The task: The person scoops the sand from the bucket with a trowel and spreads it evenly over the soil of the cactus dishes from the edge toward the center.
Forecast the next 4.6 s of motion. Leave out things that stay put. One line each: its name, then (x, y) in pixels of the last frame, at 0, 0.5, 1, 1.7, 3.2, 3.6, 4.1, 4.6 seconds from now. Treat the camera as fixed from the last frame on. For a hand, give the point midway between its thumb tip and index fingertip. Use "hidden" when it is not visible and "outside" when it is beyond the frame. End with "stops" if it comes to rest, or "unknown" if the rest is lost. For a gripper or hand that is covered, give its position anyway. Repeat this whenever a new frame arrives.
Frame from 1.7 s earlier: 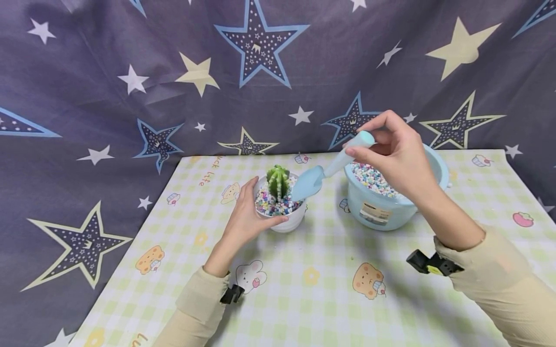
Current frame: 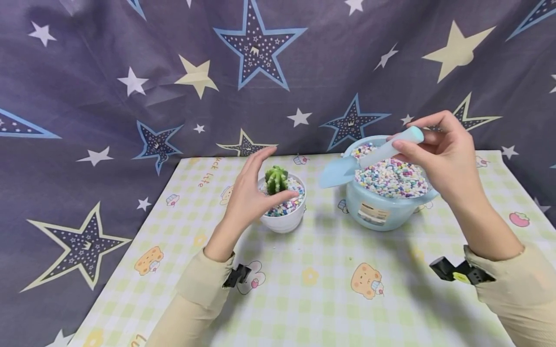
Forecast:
light blue trowel: (368, 160) (385, 156) (404, 153) (417, 155) (439, 157) (448, 155) (461, 153) (445, 157)
left hand: (280, 169) (294, 162) (307, 161) (328, 164) (350, 175) stops
right hand: (393, 137) (416, 135) (436, 134) (451, 136) (477, 136) (485, 132) (489, 119) (457, 122)

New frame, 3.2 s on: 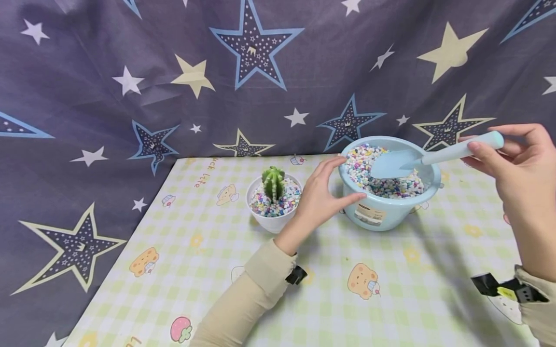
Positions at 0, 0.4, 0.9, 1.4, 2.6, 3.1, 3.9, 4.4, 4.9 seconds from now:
light blue trowel: (435, 157) (443, 155) (456, 154) (440, 158) (432, 184) (426, 186) (434, 180) (433, 179) (438, 176)
right hand: (472, 137) (480, 132) (484, 120) (452, 123) (445, 172) (452, 179) (469, 180) (470, 179) (477, 177)

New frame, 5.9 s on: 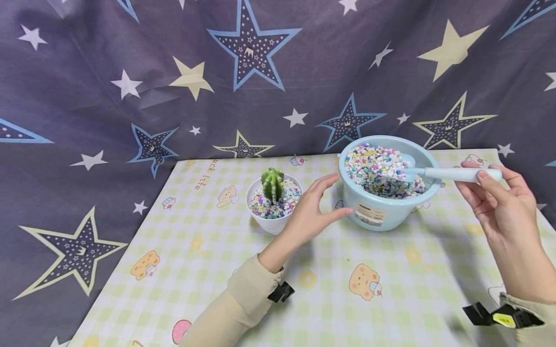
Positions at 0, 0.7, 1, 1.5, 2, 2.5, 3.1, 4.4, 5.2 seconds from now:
light blue trowel: (436, 173) (430, 173) (427, 173) (423, 173) (415, 173) (409, 173) (402, 175) (389, 179) (381, 181)
left hand: (337, 191) (318, 210) (304, 217) (279, 221) (248, 202) (239, 189) (241, 187) (253, 198) (254, 197)
right hand: (475, 171) (464, 168) (460, 168) (458, 169) (452, 168) (448, 170) (442, 169) (430, 172) (421, 172)

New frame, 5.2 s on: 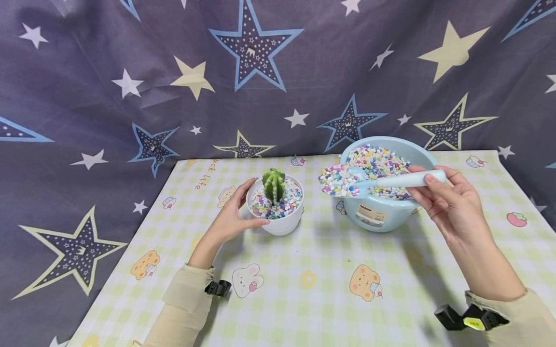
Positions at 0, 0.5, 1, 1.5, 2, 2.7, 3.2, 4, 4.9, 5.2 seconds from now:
light blue trowel: (382, 182) (372, 185) (363, 188) (362, 188) (359, 191) (352, 191) (346, 188) (343, 181) (338, 184) (337, 184)
right hand: (422, 173) (411, 175) (399, 178) (398, 176) (395, 179) (387, 178) (378, 171) (375, 164) (366, 163) (366, 162)

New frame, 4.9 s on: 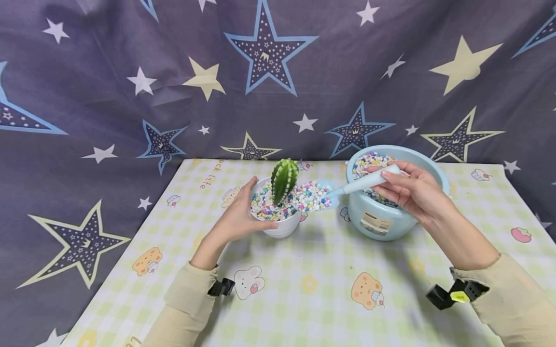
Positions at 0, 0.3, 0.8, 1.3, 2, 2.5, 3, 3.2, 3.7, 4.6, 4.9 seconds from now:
light blue trowel: (347, 189) (345, 189) (342, 191) (340, 192) (336, 191) (333, 190) (334, 193) (335, 193) (331, 193) stops
right hand: (375, 169) (375, 169) (372, 170) (368, 169) (360, 168) (357, 166) (360, 170) (358, 170) (356, 168) stops

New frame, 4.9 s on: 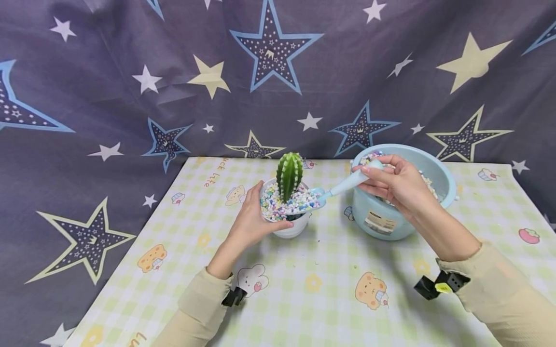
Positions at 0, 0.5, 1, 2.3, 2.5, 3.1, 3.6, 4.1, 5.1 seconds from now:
light blue trowel: (334, 191) (334, 192) (332, 193) (329, 193) (330, 193) (328, 192) (325, 192) stops
right hand: (359, 164) (359, 164) (358, 164) (355, 162) (356, 162) (352, 163) (346, 165) (345, 165) (342, 165)

